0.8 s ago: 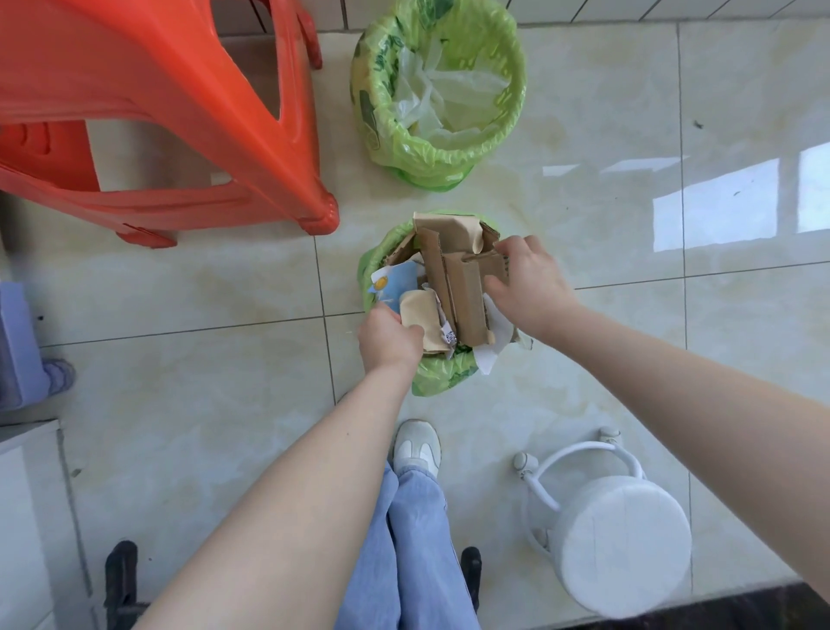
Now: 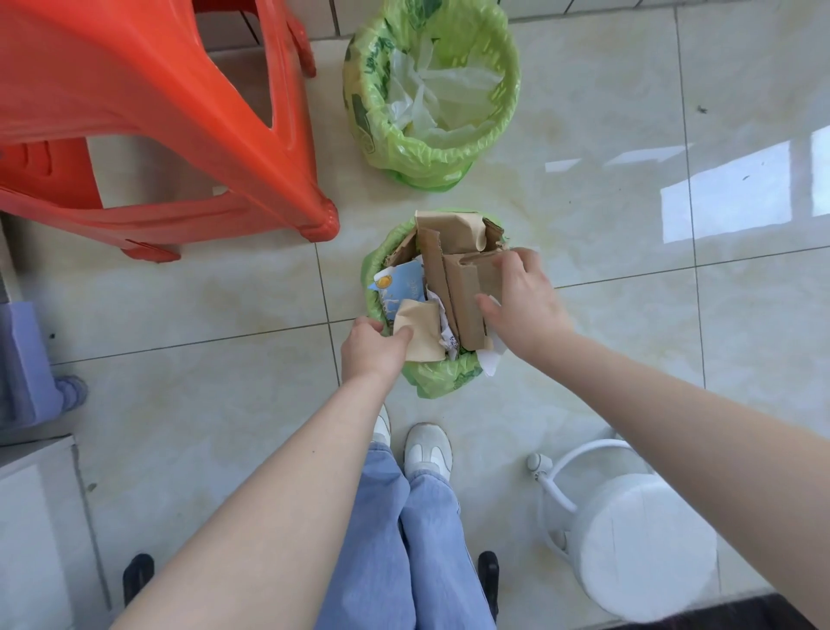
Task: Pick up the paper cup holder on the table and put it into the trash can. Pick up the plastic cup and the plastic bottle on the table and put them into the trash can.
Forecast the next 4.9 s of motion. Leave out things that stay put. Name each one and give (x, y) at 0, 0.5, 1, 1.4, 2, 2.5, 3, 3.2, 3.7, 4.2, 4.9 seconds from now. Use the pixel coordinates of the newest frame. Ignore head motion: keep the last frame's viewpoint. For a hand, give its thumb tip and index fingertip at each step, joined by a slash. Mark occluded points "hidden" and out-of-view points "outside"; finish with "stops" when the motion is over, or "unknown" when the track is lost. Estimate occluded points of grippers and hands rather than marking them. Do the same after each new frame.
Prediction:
left hand: (405, 324)/(382, 325) (347, 389)/(334, 363) unknown
right hand: (484, 292)/(500, 262) (477, 341)/(478, 305) unknown

